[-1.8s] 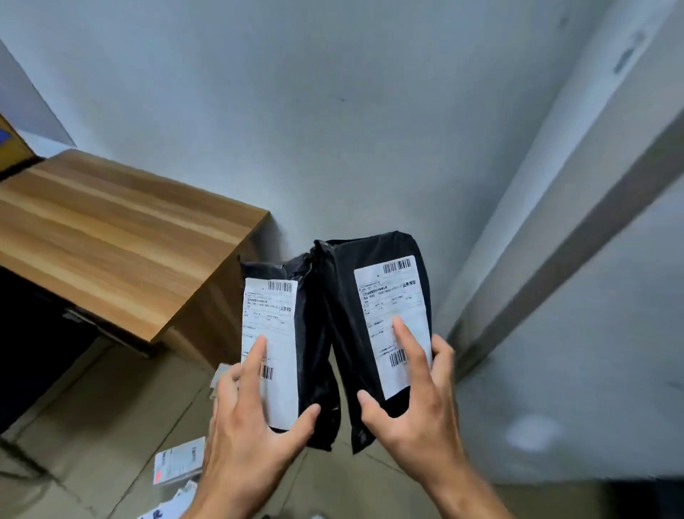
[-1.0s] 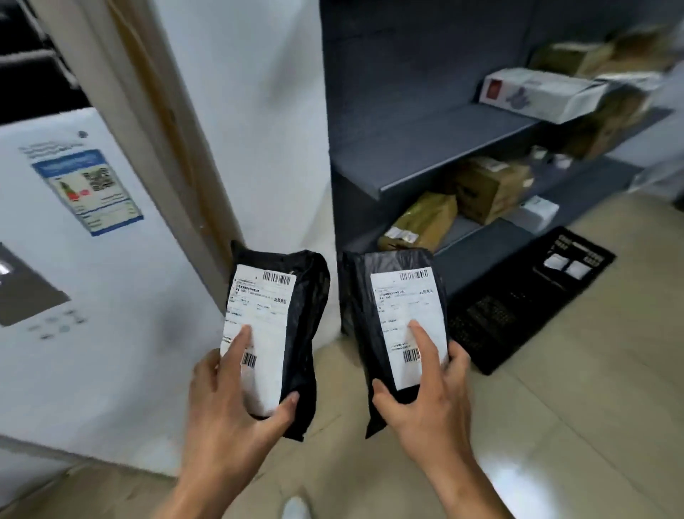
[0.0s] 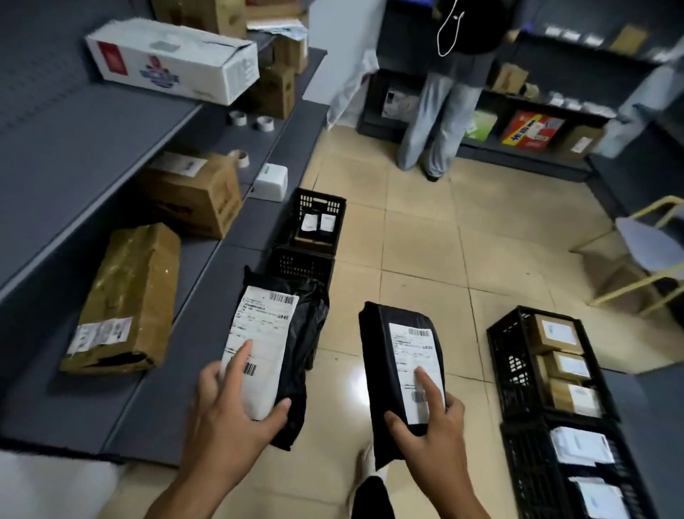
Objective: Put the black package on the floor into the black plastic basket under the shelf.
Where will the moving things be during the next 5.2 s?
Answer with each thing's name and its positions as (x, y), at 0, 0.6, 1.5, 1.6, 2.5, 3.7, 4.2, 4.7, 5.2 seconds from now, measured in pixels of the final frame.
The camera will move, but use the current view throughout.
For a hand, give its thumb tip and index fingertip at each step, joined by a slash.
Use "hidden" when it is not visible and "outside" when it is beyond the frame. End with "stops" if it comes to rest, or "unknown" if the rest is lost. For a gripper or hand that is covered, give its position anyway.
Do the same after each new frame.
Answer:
black package with white label: (274, 353) (342, 232) (328, 151) (329, 153) (318, 178) (305, 211) (307, 215) stops
black package with white label: (404, 375) (442, 246) (390, 159) (392, 159) (348, 176) (327, 214) (326, 220) stops
left hand: (286, 406)/(245, 342) (364, 252)/(332, 215) (342, 158)/(320, 142) (346, 156)/(321, 146) (331, 172)/(311, 179) (315, 214)/(300, 208) (314, 222)/(306, 211) (310, 226)/(309, 214) (313, 180)/(310, 172)
right hand: (388, 421)/(417, 368) (438, 258)/(458, 231) (394, 159)/(400, 147) (393, 157)/(400, 146) (346, 169)/(350, 170) (315, 210)/(330, 213) (322, 218)/(328, 217) (323, 218)/(326, 212) (319, 169)/(320, 167)

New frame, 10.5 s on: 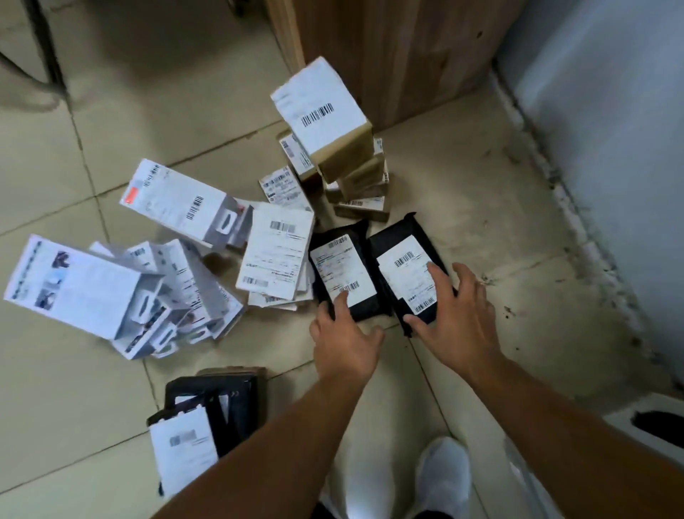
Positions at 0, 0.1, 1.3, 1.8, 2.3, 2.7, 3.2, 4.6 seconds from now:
black package with white label: (345, 272) (344, 271) (360, 292) hidden hidden hidden hidden hidden
black package with crooked white label: (409, 273) (408, 274) (467, 284) hidden hidden hidden hidden hidden
left hand: (378, 323)/(344, 289) (379, 303)/(332, 283) (420, 345)/(343, 279) unknown
right hand: (407, 317)/(435, 266) (407, 310)/(431, 257) (473, 328)/(496, 259) unknown

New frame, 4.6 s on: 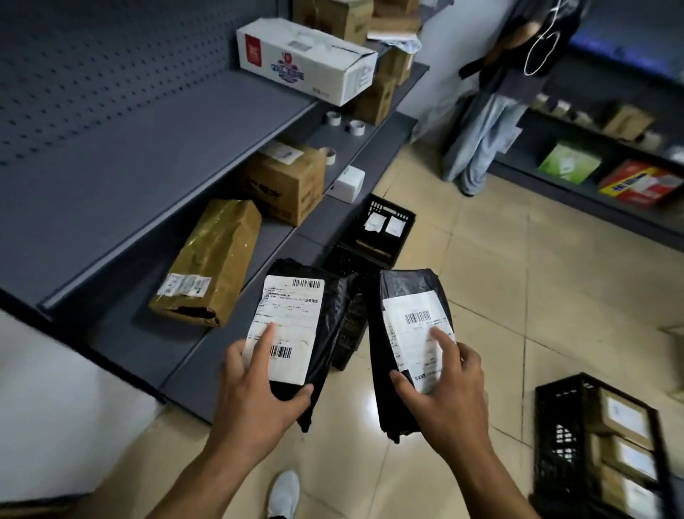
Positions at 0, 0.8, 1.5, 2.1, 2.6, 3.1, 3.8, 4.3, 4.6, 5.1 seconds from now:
black package with white label: (297, 337) (440, 222) (413, 158) (412, 160) (400, 202) (363, 226) stops
black package with crooked white label: (415, 345) (506, 216) (485, 151) (463, 132) (424, 176) (377, 240) (372, 254) (377, 255) (377, 254) (398, 229)
left hand: (307, 388)/(266, 323) (454, 252)/(423, 209) (429, 176)/(398, 153) (432, 168)/(403, 159) (420, 206)/(396, 201) (377, 236)/(355, 231) (373, 230)/(351, 226) (374, 230)/(352, 226) (375, 232)/(353, 227) (378, 233)/(357, 225)
right hand: (396, 378)/(434, 331) (500, 228)/(515, 212) (481, 169)/(492, 148) (457, 157)/(452, 138) (422, 196)/(415, 181) (376, 254)/(368, 242) (375, 263)/(363, 254) (367, 264)/(354, 254) (366, 256)/(357, 252) (368, 220)/(363, 212)

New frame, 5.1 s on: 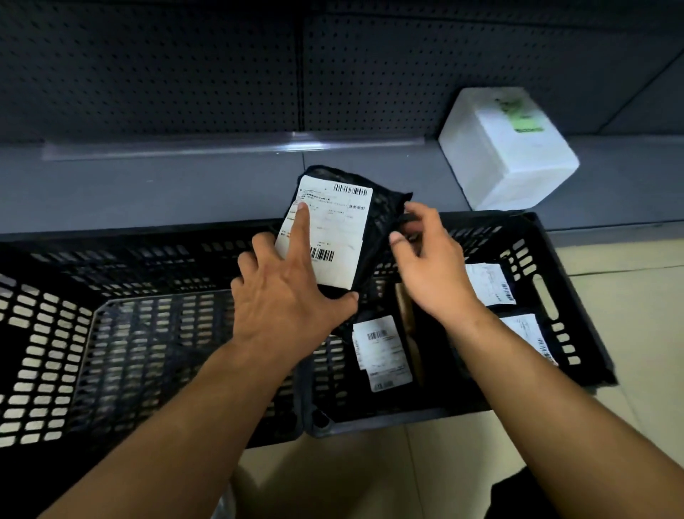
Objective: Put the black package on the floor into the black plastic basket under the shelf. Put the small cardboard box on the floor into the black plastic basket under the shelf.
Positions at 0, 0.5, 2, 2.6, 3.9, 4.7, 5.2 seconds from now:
black package with white label: (342, 230) (397, 227) (378, 346) hidden hidden hidden hidden
left hand: (360, 295)/(298, 199) (396, 328)/(365, 239) (323, 256)/(316, 200) unknown
right hand: (393, 233)/(406, 202) (374, 219)/(417, 210) (347, 334)/(383, 296) unknown

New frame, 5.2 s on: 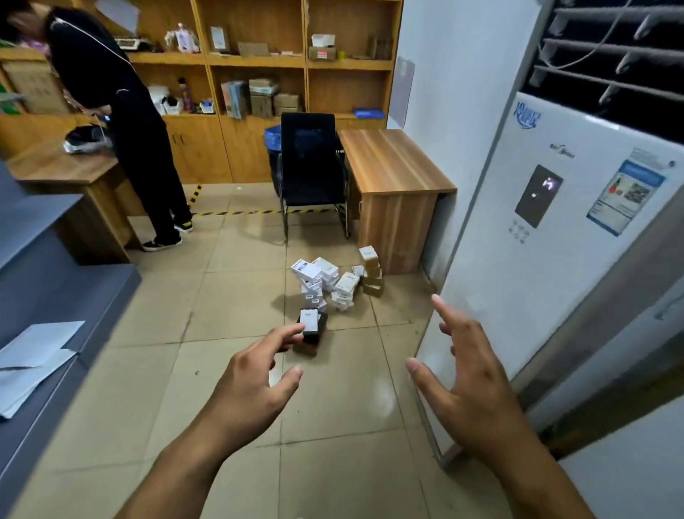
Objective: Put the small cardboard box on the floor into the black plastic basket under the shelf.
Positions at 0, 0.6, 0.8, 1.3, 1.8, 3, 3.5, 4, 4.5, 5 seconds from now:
small cardboard box with large white label: (369, 257) (369, 257) (369, 257) (369, 257) (369, 257) (369, 255) (362, 254) (352, 247) (351, 206) (338, 172)
small cardboard box with barcode label: hidden (372, 272) (372, 272) (372, 272) (372, 272) (372, 272) (372, 272) (373, 268) (375, 212) (360, 173)
left hand: (297, 368)/(306, 327) (294, 247)/(292, 217) (316, 228)/(315, 200) (325, 211)/(330, 196) (325, 187)/(328, 180) (380, 245)/(366, 239) (372, 248)/(364, 240) (364, 241)/(353, 229) (360, 199)/(344, 187) (339, 166)/(323, 158)
right hand: (406, 364)/(432, 299) (368, 252)/(377, 225) (374, 236)/(381, 217) (365, 214)/(371, 201) (364, 202)/(374, 191) (384, 259)/(394, 254) (375, 264)/(384, 256) (368, 262)/(381, 253) (372, 202)/(383, 195) (342, 170)/(363, 156)

